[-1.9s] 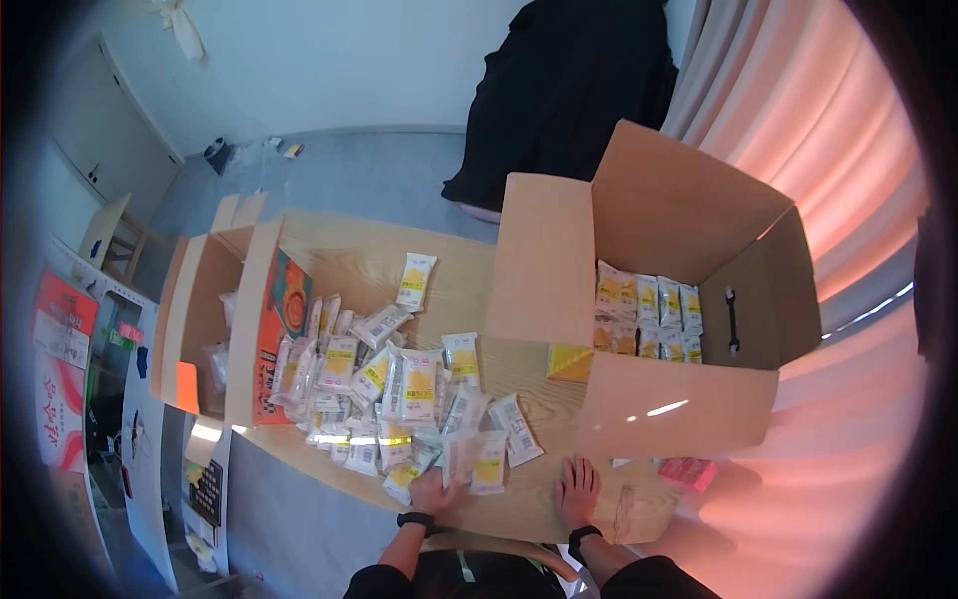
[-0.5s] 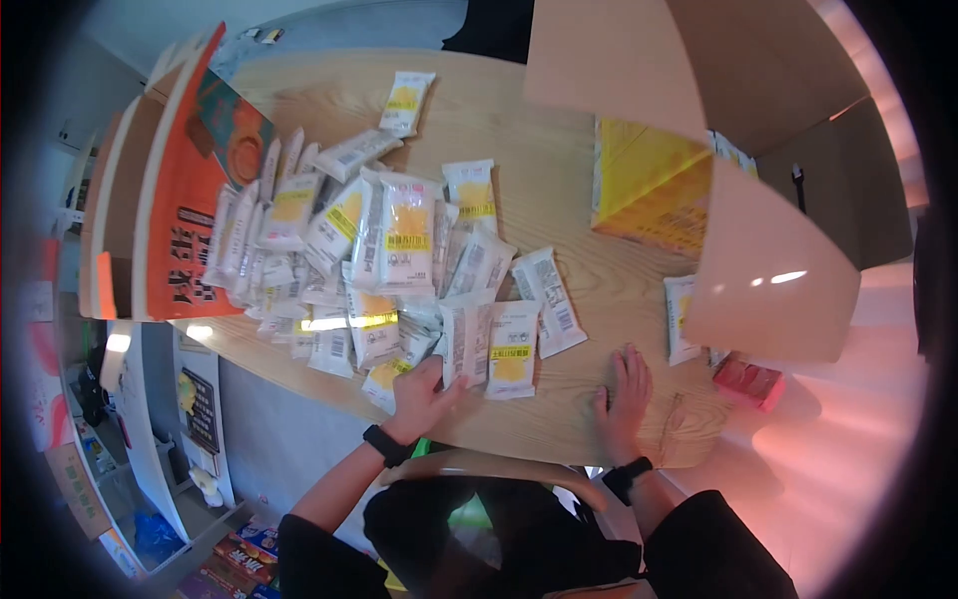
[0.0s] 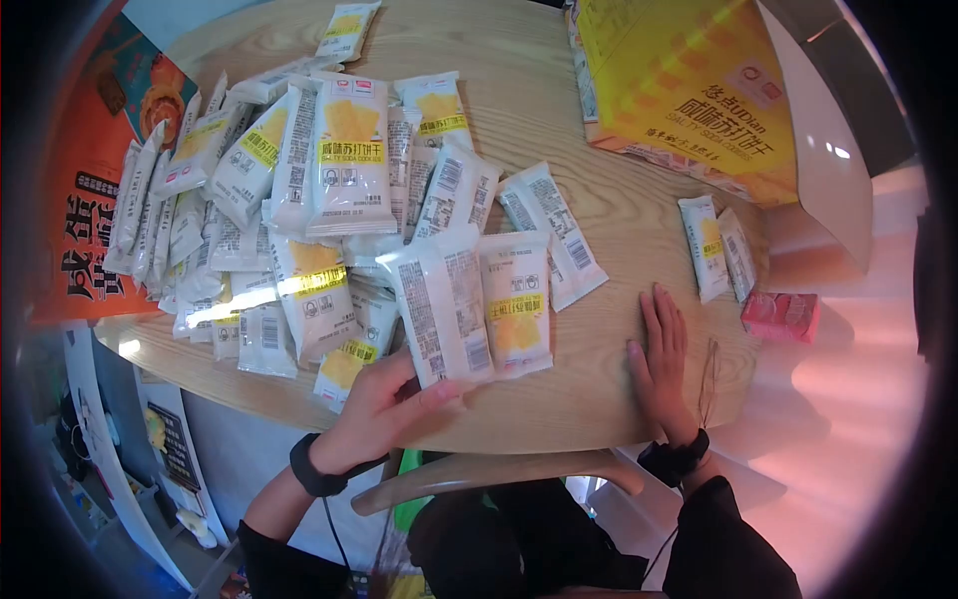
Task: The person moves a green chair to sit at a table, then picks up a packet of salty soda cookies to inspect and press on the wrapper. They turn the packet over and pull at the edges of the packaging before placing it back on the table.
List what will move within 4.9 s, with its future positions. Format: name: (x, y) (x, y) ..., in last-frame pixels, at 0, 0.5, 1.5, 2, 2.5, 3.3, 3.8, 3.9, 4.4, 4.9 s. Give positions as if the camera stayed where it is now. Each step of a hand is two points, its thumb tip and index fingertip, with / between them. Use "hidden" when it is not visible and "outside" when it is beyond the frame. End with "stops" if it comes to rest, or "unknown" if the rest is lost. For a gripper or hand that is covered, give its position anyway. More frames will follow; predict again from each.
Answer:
white and yellow soda cookie packet: (442, 310) (543, 353) (616, 339) (614, 306) (564, 267) (573, 277) (552, 290) (558, 292) (594, 303) (567, 327)
left hand: (450, 392)/(456, 362) (511, 457)/(513, 418) (583, 436)/(597, 402) (569, 403)/(582, 371) (527, 339)/(533, 309) (535, 354)/(544, 330) (541, 367)/(554, 349) (547, 367)/(559, 348) (545, 359)/(541, 364) (548, 370)/(544, 335)
right hand: (637, 347)/(648, 301) (654, 411)/(644, 364) (625, 442)/(605, 410) (596, 413)/(576, 361) (561, 360)/(544, 318) (586, 364)/(560, 328) (578, 379)/(554, 341) (571, 378)/(551, 350) (577, 364)/(565, 322) (569, 382)/(549, 359)

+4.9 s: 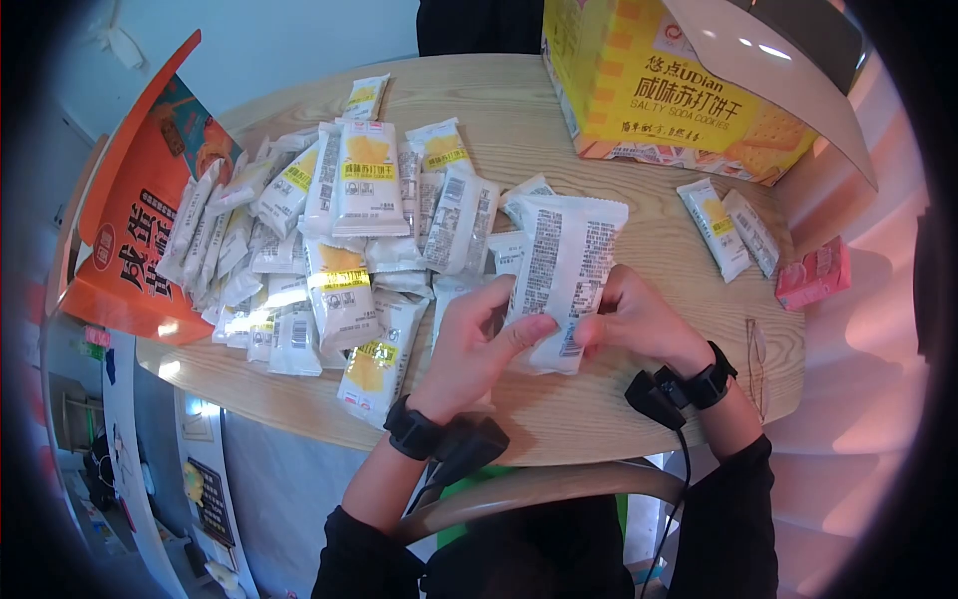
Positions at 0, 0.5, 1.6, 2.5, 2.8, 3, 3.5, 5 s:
white and yellow soda cookie packet: (561, 280) (554, 295) (577, 315) (570, 354) (544, 345) (564, 342) (540, 339) (554, 339)
left hand: (549, 324)/(544, 298) (541, 311)/(554, 307) (575, 340)/(558, 302) (562, 330)/(561, 311) (543, 313)/(537, 302) (551, 323)/(545, 309) (525, 313)/(514, 296) (547, 327)/(541, 289)
right hand: (571, 330)/(555, 324) (573, 344)/(563, 345) (581, 339)/(568, 287) (576, 320)/(570, 305) (564, 304)/(562, 292) (584, 303)/(582, 290) (556, 345)/(544, 306) (575, 311)/(562, 283)

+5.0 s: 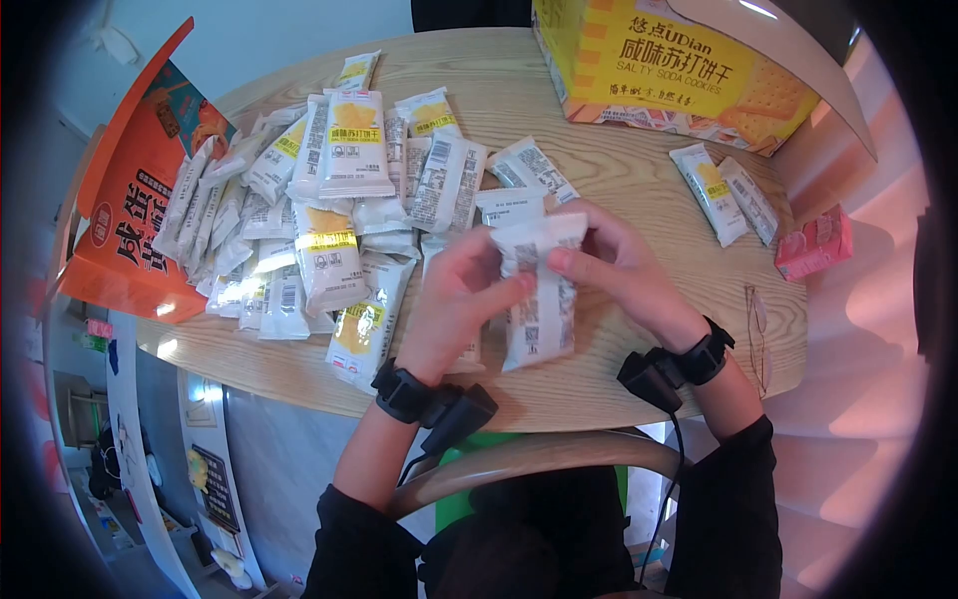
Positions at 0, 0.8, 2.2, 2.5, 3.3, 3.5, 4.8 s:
white and yellow soda cookie packet: (539, 291) (553, 284) (532, 249) (538, 274) (539, 243) (560, 245) (519, 198)
left hand: (531, 279)/(525, 241) (550, 280)/(538, 253) (527, 264)/(531, 241) (533, 279)/(539, 257) (539, 285)/(527, 238) (562, 307)/(553, 251) (525, 277)/(545, 284)
right hand: (557, 257)/(545, 232) (557, 314)/(536, 253) (552, 272)/(534, 237) (547, 295)/(527, 259) (551, 290)/(543, 247) (567, 286)/(555, 246) (578, 268)/(551, 266)

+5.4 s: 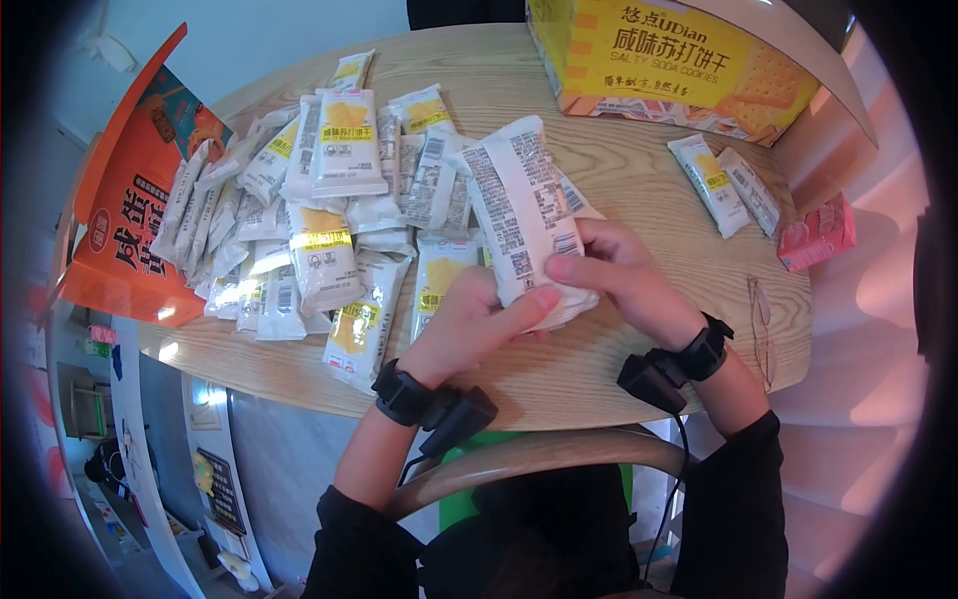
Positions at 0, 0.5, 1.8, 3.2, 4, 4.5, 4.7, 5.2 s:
white and yellow soda cookie packet: (524, 219) (533, 236) (535, 278) (517, 297) (536, 306) (535, 305) (529, 314) (561, 280)
left hand: (547, 292)/(556, 288) (531, 284)/(552, 276) (532, 289)/(539, 265) (537, 285)/(515, 289) (514, 266)/(516, 241) (513, 262)/(501, 252) (516, 266)/(501, 256) (557, 293)/(547, 259)
right hand: (558, 264)/(530, 252) (561, 286)/(545, 277) (554, 287)/(527, 238) (560, 264)/(533, 222) (549, 256)/(530, 244) (551, 265)/(537, 247) (552, 255)/(546, 246) (589, 205)/(572, 215)

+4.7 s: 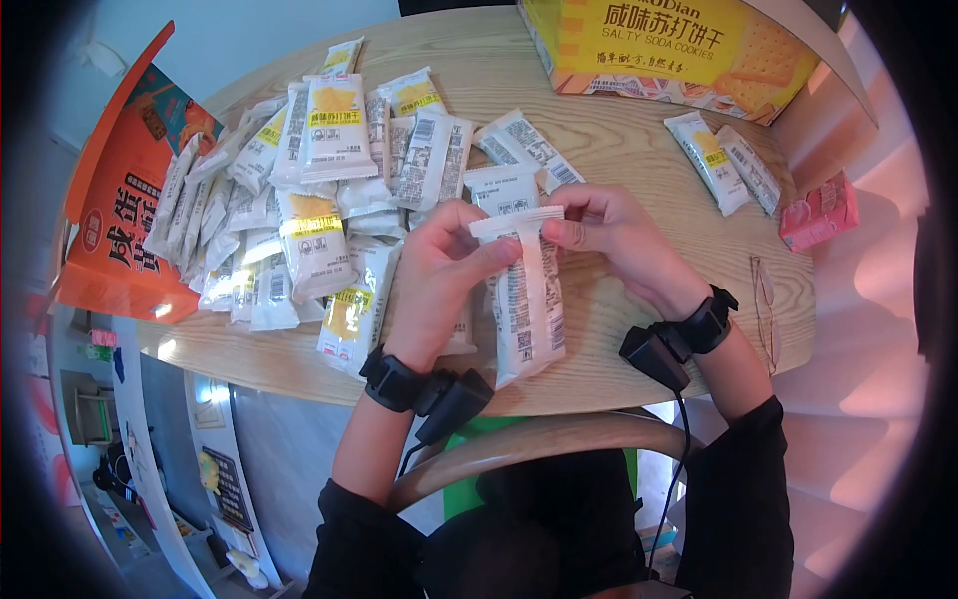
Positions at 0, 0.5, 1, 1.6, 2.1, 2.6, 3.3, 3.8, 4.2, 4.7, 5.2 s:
white and yellow soda cookie packet: (525, 294) (558, 258) (510, 226) (516, 226) (511, 243) (526, 199) (516, 211) (520, 218) (505, 193) (505, 174) (501, 237)
left hand: (510, 243)/(494, 234) (554, 270)/(543, 235) (514, 251)/(507, 211) (513, 254)/(469, 213) (510, 236)/(470, 200) (502, 228)/(512, 234) (498, 238)/(494, 246) (503, 244)/(493, 259) (491, 217)/(499, 225) (501, 238)/(519, 231) (506, 241)/(520, 231)
right hand: (547, 231)/(542, 222) (584, 179)/(567, 190) (546, 260)/(524, 236) (542, 306)/(521, 271) (536, 299)/(521, 277) (551, 248)/(523, 230) (544, 264)/(518, 242) (549, 270)/(515, 245) (539, 266)/(532, 273) (561, 232)/(567, 273) (538, 257)/(525, 260)

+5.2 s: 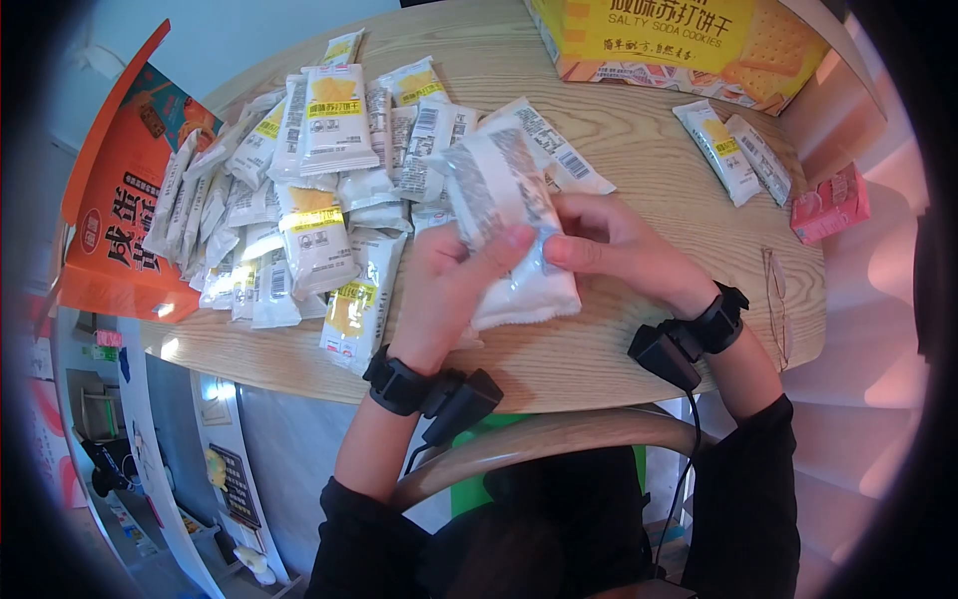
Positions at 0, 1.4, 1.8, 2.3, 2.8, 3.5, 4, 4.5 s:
white and yellow soda cookie packet: (509, 228) (530, 291) (551, 287) (542, 282) (532, 239) (559, 228) (597, 242) (522, 182)
left hand: (514, 232)/(528, 222) (524, 242)/(518, 232) (533, 247)/(526, 229) (527, 233)/(523, 224) (519, 218)/(516, 200) (516, 270)/(553, 235) (565, 279)/(579, 226) (523, 235)/(491, 197)
right hand: (549, 249)/(534, 251) (545, 260)/(544, 240) (564, 258)/(572, 229) (552, 273)/(534, 229) (561, 206)/(547, 165) (533, 273)/(559, 138) (652, 235)/(557, 110) (544, 249)/(521, 211)

